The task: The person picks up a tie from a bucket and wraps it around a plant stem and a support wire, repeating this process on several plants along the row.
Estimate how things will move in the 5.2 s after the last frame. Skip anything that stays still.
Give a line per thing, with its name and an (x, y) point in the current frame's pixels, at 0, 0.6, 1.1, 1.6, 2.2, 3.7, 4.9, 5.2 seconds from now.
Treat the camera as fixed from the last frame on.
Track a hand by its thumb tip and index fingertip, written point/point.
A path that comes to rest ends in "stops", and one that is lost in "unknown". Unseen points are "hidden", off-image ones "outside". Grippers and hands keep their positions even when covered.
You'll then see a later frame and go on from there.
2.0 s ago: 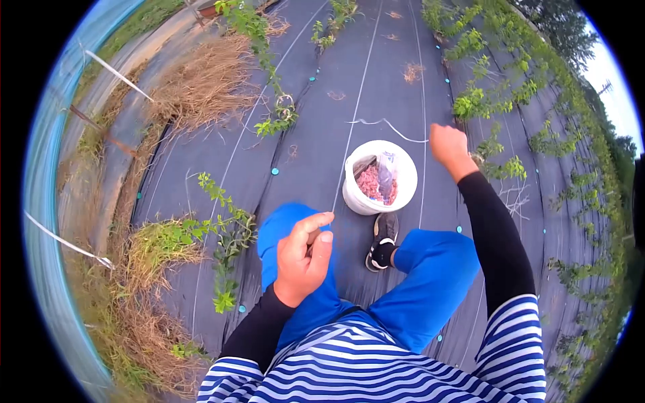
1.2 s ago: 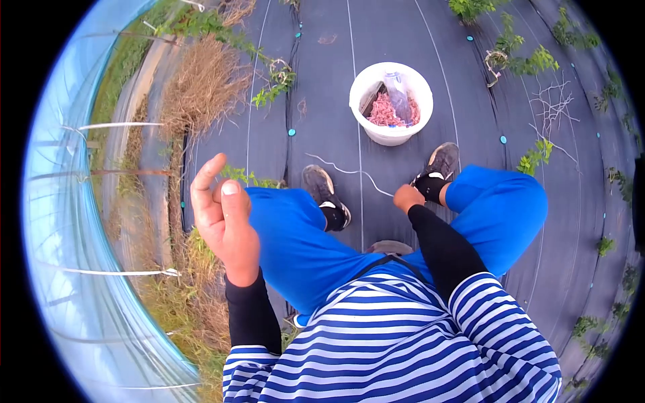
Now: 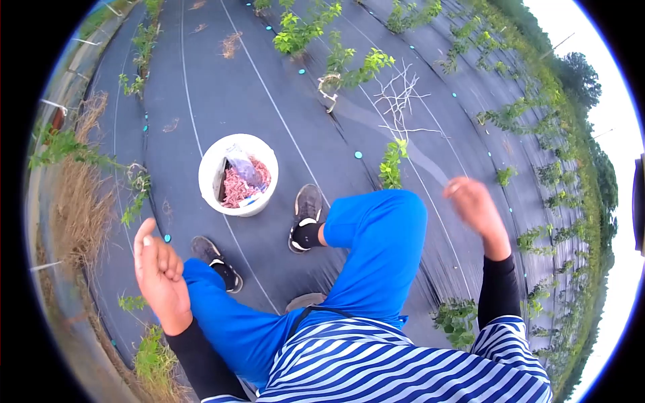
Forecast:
bent white wire: (413, 153) (426, 122) stops
left hand: (147, 237)/(150, 218) (215, 187)/(218, 179) (215, 174)/(211, 175) (230, 207)/(212, 176) (217, 195)/(194, 167) (246, 219)/(239, 194) (231, 223)/(233, 205) (244, 219)/(245, 201)
right hand: (453, 192)/(449, 194) (349, 169)/(351, 143) (327, 187)/(315, 164) unknown

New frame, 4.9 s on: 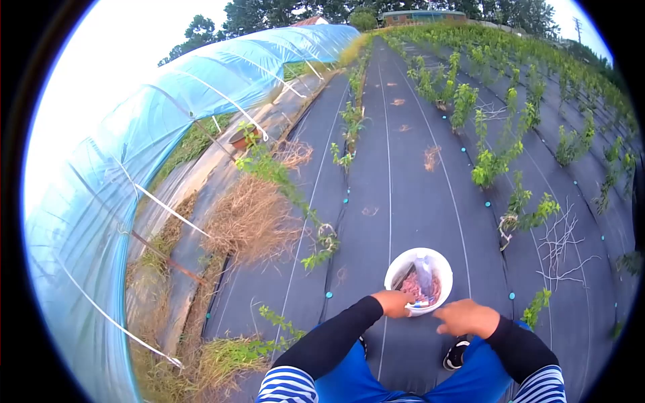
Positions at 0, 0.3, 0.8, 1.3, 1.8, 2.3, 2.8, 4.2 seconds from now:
left hand: (408, 315)/(413, 303) (419, 317)/(424, 305) (416, 318)/(420, 304) (413, 314)/(422, 301) (409, 314)/(413, 302) (412, 316)/(416, 301) (411, 314)/(416, 301) (419, 300)/(416, 297)
right hand: (442, 330)/(444, 319) (439, 334)/(439, 321) (448, 342)/(447, 327) (451, 324)/(449, 311) (433, 301)/(431, 293) (442, 301)/(438, 292) (450, 300)/(454, 296) (486, 259)/(487, 263)

